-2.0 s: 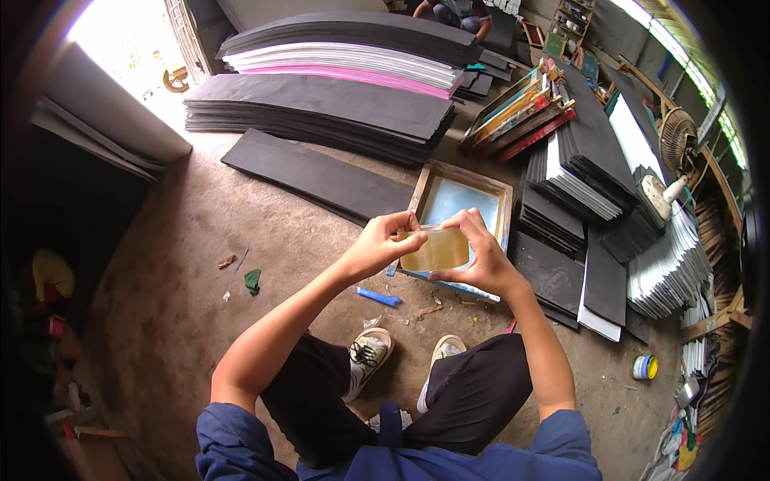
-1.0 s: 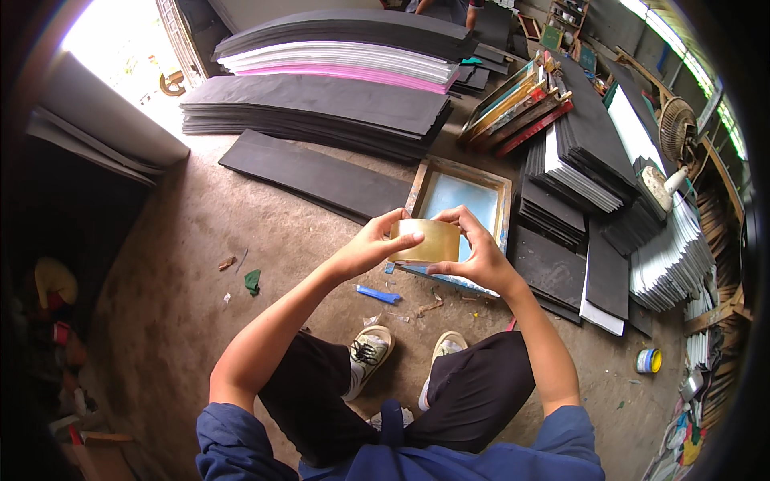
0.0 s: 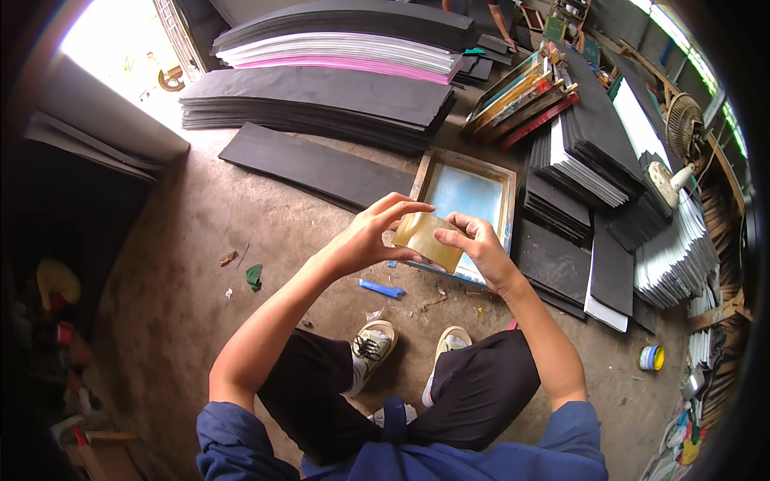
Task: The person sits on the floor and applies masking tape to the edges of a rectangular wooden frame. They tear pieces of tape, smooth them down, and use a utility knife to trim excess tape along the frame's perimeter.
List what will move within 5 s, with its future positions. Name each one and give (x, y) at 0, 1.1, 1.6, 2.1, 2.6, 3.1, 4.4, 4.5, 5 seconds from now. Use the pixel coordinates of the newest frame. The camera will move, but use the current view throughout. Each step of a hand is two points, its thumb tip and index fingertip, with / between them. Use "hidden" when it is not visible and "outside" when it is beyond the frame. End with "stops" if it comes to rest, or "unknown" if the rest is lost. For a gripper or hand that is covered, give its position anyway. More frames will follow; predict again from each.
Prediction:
roll of clear yellowish tape: (428, 239) (416, 224) (422, 231) (423, 233) (424, 235) (432, 238) (423, 266) (423, 266) (426, 259)
left hand: (419, 268)/(429, 208) (381, 215)/(397, 185) (415, 258)/(417, 192) (418, 262)/(420, 196) (416, 260)/(416, 197) (395, 223)/(413, 206) (421, 260)/(425, 248) (419, 260)/(424, 247) (416, 250)/(415, 254)
right hand: (440, 233)/(434, 233) (452, 238)/(427, 222) (445, 234)/(426, 227) (449, 240)/(426, 227) (450, 232)/(432, 226) (455, 225)/(436, 217) (435, 253)/(433, 251) (434, 253)/(432, 250) (438, 248)/(434, 242)

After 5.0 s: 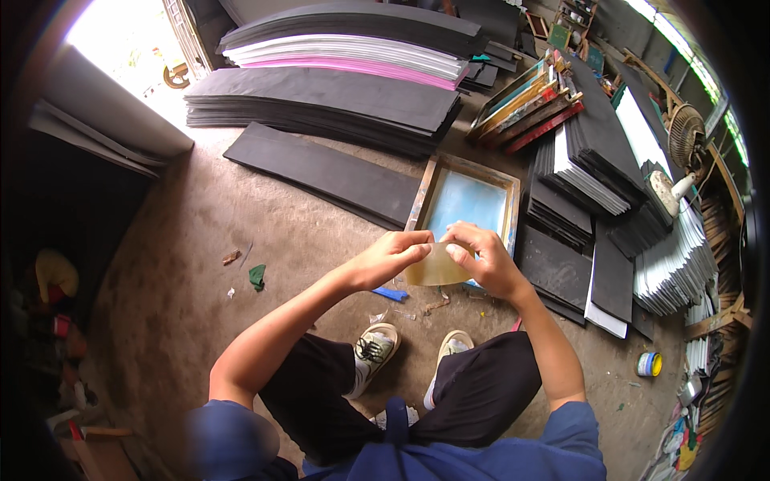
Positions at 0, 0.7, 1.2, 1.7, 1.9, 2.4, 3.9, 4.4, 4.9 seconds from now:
roll of clear yellowish tape: (437, 263) (436, 265) (439, 263) (439, 256) (443, 253) (429, 212) (443, 201) (480, 195) (510, 244)
left hand: (427, 254)/(425, 258) (428, 247)/(424, 260) (430, 247)/(424, 259) (427, 238)/(433, 245) (431, 248)/(438, 235) (442, 231)/(432, 208) (457, 227)/(451, 203) (484, 215)/(479, 191) (485, 215)/(500, 216)
right hand: (449, 252)/(444, 246) (451, 254)/(445, 246) (454, 251)/(447, 246) (456, 244)/(451, 240) (462, 240)/(455, 236) (452, 215)/(451, 195) (470, 203)/(473, 197) (502, 200)/(511, 197) (519, 273)/(531, 209)

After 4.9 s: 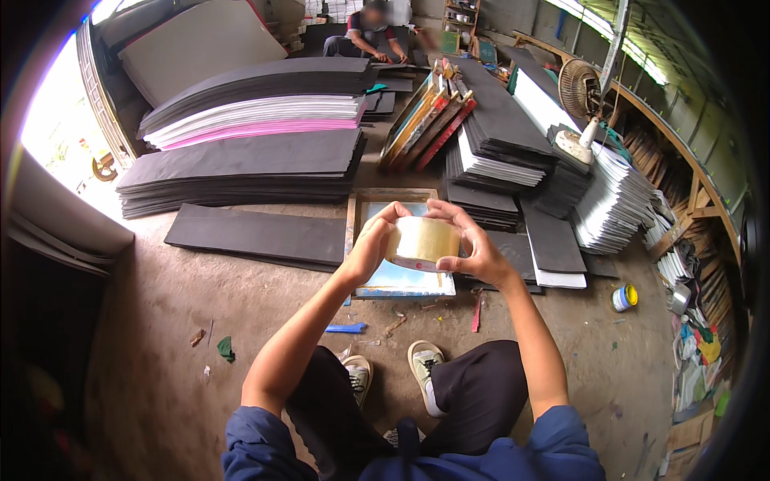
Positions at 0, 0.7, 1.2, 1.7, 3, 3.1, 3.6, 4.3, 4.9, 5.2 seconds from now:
roll of clear yellowish tape: (422, 242) (441, 256) (446, 255) (444, 257) (433, 216) (431, 216) (427, 217) stops
left hand: (393, 226)/(407, 223) (424, 271)/(425, 248) (431, 273)/(429, 249) (425, 279)/(429, 244) (441, 243)/(428, 225) (440, 244)/(428, 225) (435, 236)/(422, 220) (440, 236)/(426, 219) (433, 232)/(418, 217) (437, 237)/(423, 220)
right hand: (436, 263)/(431, 207) (452, 279)/(441, 241) (457, 278)/(445, 241) (456, 281)/(442, 242) (459, 221)/(464, 214) (458, 221)/(464, 216) (459, 221)/(462, 209) (458, 221)/(462, 215) (465, 212)/(471, 197) (446, 222)/(451, 214)

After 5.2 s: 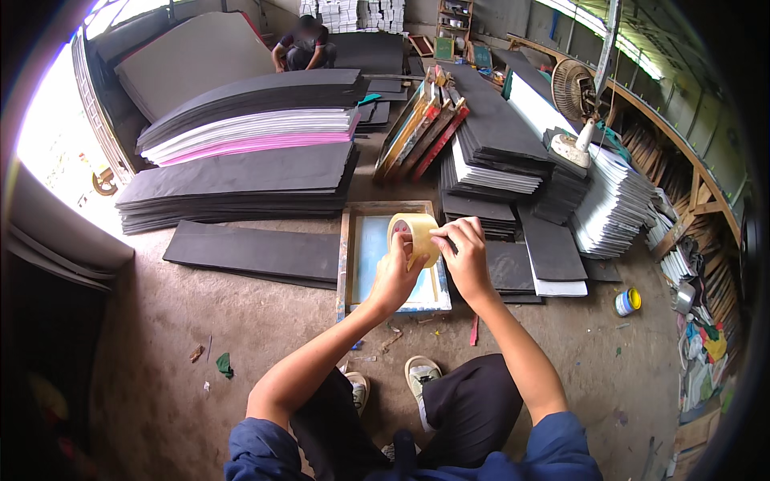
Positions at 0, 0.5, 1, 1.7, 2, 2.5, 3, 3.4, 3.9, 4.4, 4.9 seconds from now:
roll of clear yellowish tape: (414, 240) (413, 243) (422, 238) (417, 233) (416, 234) (417, 236) (423, 240) (414, 241) (423, 256) (424, 263) (431, 255)
left hand: (426, 256)/(411, 239) (418, 243)/(405, 233) (431, 251)/(418, 236) (427, 251)/(415, 234) (426, 251)/(414, 234) (429, 261)/(420, 240) (433, 256)/(421, 237) (429, 256)/(415, 239) (426, 254)/(418, 244) (428, 266)/(424, 252) (434, 257)/(429, 242)
right hand: (434, 241)/(439, 233) (432, 244)/(434, 240) (468, 218)/(487, 189) (432, 245)/(434, 231) (430, 243)/(438, 221) (439, 241)/(442, 234) (445, 235)/(450, 226) (432, 242)/(435, 234) (433, 237)/(438, 234) (444, 237)/(448, 235) (451, 227)/(458, 225)

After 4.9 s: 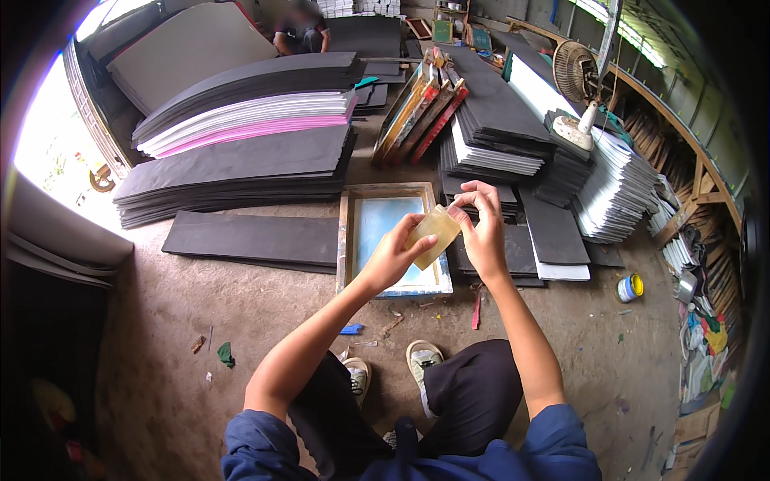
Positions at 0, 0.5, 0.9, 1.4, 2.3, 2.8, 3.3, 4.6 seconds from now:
roll of clear yellowish tape: (432, 237) (433, 237) (416, 224) (419, 220) (414, 210) (414, 205) (412, 203) (417, 226)
left hand: (435, 239)/(430, 223) (433, 232)/(432, 222) (418, 237)/(409, 214) (425, 241)/(416, 215) (428, 226)/(412, 205) (433, 226)/(421, 202) (429, 232)/(419, 205) (425, 233)/(410, 214)
right hand: (452, 208)/(459, 206) (453, 204)/(456, 203) (462, 207)/(459, 197) (448, 210)/(453, 210) (452, 199)/(455, 195) (448, 199)/(455, 196) (438, 199)/(443, 188) (436, 202)/(442, 201)

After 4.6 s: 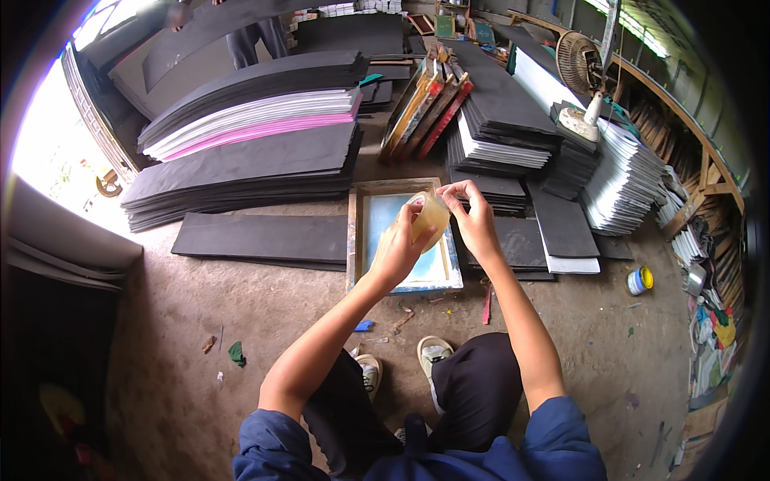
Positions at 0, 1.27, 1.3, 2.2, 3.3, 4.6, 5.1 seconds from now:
roll of clear yellowish tape: (425, 221) (426, 235) (416, 236) (415, 233) (409, 230) (408, 229) (411, 237)
left hand: (433, 228)/(418, 209) (429, 234)/(417, 219) (422, 233)/(411, 219) (421, 235)/(411, 217) (417, 238)/(404, 218) (418, 224)/(396, 216) (414, 234)/(399, 222)
right hand: (443, 197)/(449, 195) (478, 191)/(480, 192) (493, 186)/(494, 186) (438, 211)/(441, 207) (441, 215)/(449, 203) (438, 211)/(441, 210) (438, 216)/(440, 209)

